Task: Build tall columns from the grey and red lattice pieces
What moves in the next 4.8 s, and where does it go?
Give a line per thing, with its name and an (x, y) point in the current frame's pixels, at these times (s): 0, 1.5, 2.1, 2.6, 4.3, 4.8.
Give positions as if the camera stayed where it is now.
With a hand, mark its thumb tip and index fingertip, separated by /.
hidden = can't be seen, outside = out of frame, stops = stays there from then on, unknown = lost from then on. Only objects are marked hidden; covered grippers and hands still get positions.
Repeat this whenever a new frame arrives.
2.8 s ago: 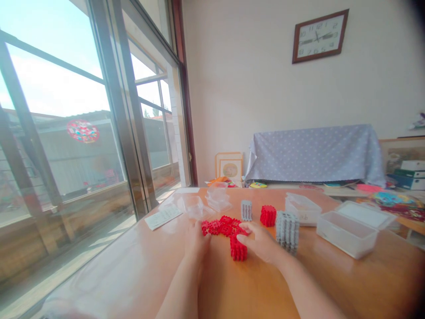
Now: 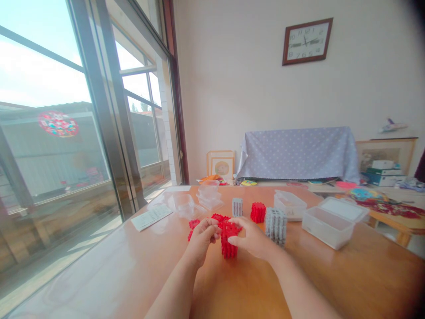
red lattice piece: (191, 236) (191, 236) (191, 236) (191, 236) hidden (218, 221)
left hand: (218, 229)/(218, 227) (213, 222)/(230, 227) (215, 221)/(230, 226) (213, 220)/(228, 224) unknown
right hand: (231, 240)/(228, 223) (238, 219)/(229, 227) (235, 223)/(226, 226) unknown

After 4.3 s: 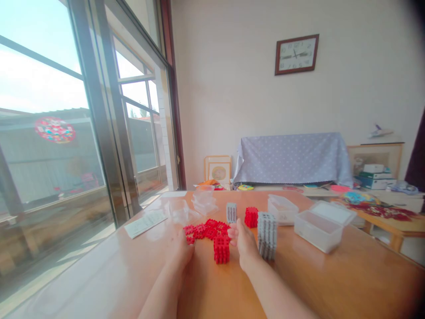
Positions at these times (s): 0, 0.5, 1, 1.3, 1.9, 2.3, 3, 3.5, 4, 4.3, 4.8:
right hand: (239, 219)/(231, 226) (233, 218)/(230, 218) (226, 224)/(223, 227) (225, 226)/(222, 228) (224, 225)/(220, 221) (218, 237)/(218, 219) (226, 246)/(220, 231) (233, 230)/(229, 221) (233, 243)/(225, 232) (234, 246)/(226, 242) (231, 246)/(228, 237)

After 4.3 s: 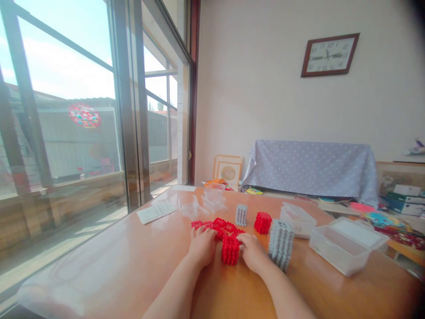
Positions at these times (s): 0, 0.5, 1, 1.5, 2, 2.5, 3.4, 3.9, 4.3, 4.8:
red lattice piece: hidden (240, 242) (242, 227) (239, 227) (233, 235) (236, 234) (231, 239) hidden hidden hidden
red lattice piece: hidden (211, 234) (210, 227) (208, 229) (221, 227) (225, 230) hidden hidden hidden hidden
red lattice piece: hidden hidden hidden hidden hidden hidden (206, 237) (206, 229) (228, 228) (232, 225)
left hand: (213, 242)/(220, 239) (210, 241)/(211, 241) (208, 224)/(209, 226) (208, 223)/(206, 221) (218, 225)/(219, 228) (219, 226)/(220, 228) unknown
right hand: (243, 248)/(235, 243) (239, 248)/(237, 239) (242, 230)/(242, 218) (238, 231)/(239, 217) (230, 238)/(230, 216) (234, 239)/(232, 222) (238, 238)/(234, 227) (236, 235)/(234, 227) (241, 223)/(237, 217) (242, 224)/(237, 224)

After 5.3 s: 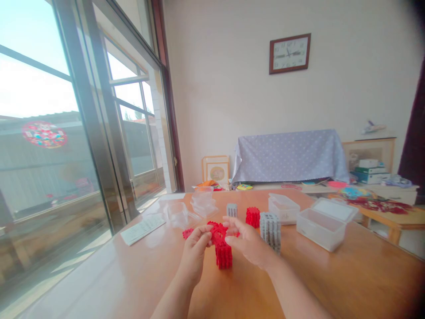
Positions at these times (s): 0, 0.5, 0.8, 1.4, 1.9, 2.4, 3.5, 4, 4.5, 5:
red lattice piece: hidden hidden hidden hidden (200, 239) (200, 239) (215, 236) (219, 235) (222, 237) hidden
red lattice piece: hidden hidden hidden hidden (224, 230) (223, 230) (225, 236) (230, 236) (226, 235) (223, 238)
left hand: (210, 234)/(213, 230) (209, 231)/(211, 229) (201, 229)/(202, 230) (202, 240)/(202, 231) (201, 244)/(199, 238) (197, 249)/(197, 232) (212, 237)/(212, 226) (204, 229)/(209, 228) (209, 238)/(209, 232) (212, 244)/(212, 232)
right hand: (228, 238)/(223, 221) (227, 246)/(222, 231) (228, 245)/(225, 230) (230, 236)/(227, 228) (230, 233)/(227, 228) (230, 231)/(227, 228) (224, 249)/(218, 231) (229, 243)/(226, 230) (232, 239)/(228, 232) (238, 233)/(232, 230)

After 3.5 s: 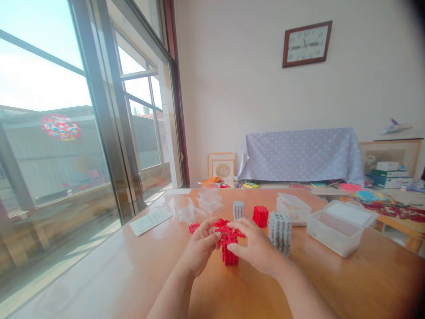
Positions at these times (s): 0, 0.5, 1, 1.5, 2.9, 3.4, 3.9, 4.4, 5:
red lattice piece: hidden hidden hidden hidden (206, 223) (220, 224) (223, 226) (225, 231) (229, 235)
red lattice piece: hidden hidden hidden hidden (239, 233) (238, 233) (237, 233) (238, 234) (232, 238)
left hand: (221, 233)/(220, 222) (212, 225)/(217, 224) (216, 234)/(216, 228) (219, 239)/(219, 228) (200, 222)/(203, 227) (211, 224)/(214, 229) (216, 227)/(217, 229) (214, 231)/(213, 230) (224, 250)/(224, 230)
right hand: (232, 245)/(226, 227) (237, 240)/(234, 227) (240, 237)/(236, 229) (246, 231)/(239, 227) (245, 225)/(241, 223) (232, 233)/(232, 216) (230, 236)/(230, 218) (236, 241)/(233, 227) (239, 246)/(234, 229)

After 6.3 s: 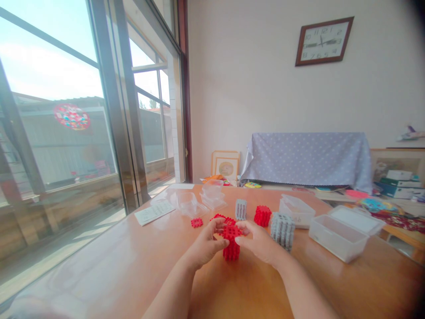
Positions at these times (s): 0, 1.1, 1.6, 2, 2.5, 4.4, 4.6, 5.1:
red lattice piece: (197, 222) (200, 230) (198, 226) (209, 216) (221, 221) hidden hidden hidden
red lattice piece: hidden (241, 229) (238, 228) (236, 224) (229, 233) (231, 230) stops
left hand: (229, 243)/(228, 223) (199, 228)/(196, 222) (200, 231)/(196, 226) (208, 217)/(204, 214) (221, 227)/(220, 215) unknown
right hand: (238, 239)/(234, 227) (243, 220)/(240, 217) (243, 219)/(240, 218) (244, 217)/(239, 216) (235, 240)/(227, 216) (247, 221)/(243, 217) (247, 220)/(243, 219) (252, 216)/(248, 214)

